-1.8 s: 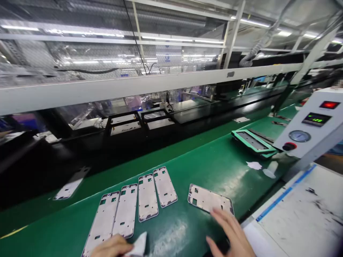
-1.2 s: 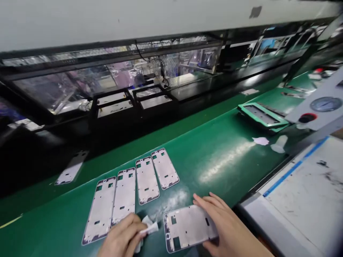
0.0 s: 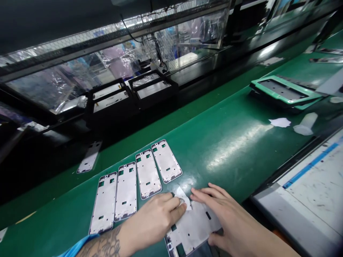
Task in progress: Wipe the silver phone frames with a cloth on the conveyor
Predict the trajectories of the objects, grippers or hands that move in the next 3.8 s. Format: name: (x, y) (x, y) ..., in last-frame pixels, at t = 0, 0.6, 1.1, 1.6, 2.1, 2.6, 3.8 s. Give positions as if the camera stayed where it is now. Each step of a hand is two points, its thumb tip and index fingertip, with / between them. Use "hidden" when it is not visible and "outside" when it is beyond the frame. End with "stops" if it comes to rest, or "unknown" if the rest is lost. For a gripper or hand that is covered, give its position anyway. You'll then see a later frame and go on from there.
white wiping cloth: (182, 198) (174, 198) (177, 202) (180, 194) (193, 189) (174, 196) (181, 199)
left hand: (179, 215)/(185, 208) (168, 204)/(178, 201) (173, 206)/(178, 212) (180, 194)/(182, 199) (193, 197)/(201, 196) (170, 200)/(177, 203) (178, 210)/(184, 206)
right hand: (222, 237)/(192, 193) (221, 236)/(193, 192) (222, 232)/(200, 185) (215, 239)/(202, 190) (216, 242)/(201, 190) (216, 247)/(201, 193) (215, 244)/(201, 193)

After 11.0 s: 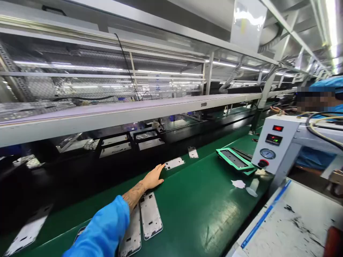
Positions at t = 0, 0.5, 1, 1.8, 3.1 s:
silver phone frame: (29, 232) (29, 232) (53, 215) outside outside
left hand: (162, 182)/(164, 165) outside (62, 214)/(45, 202) outside outside

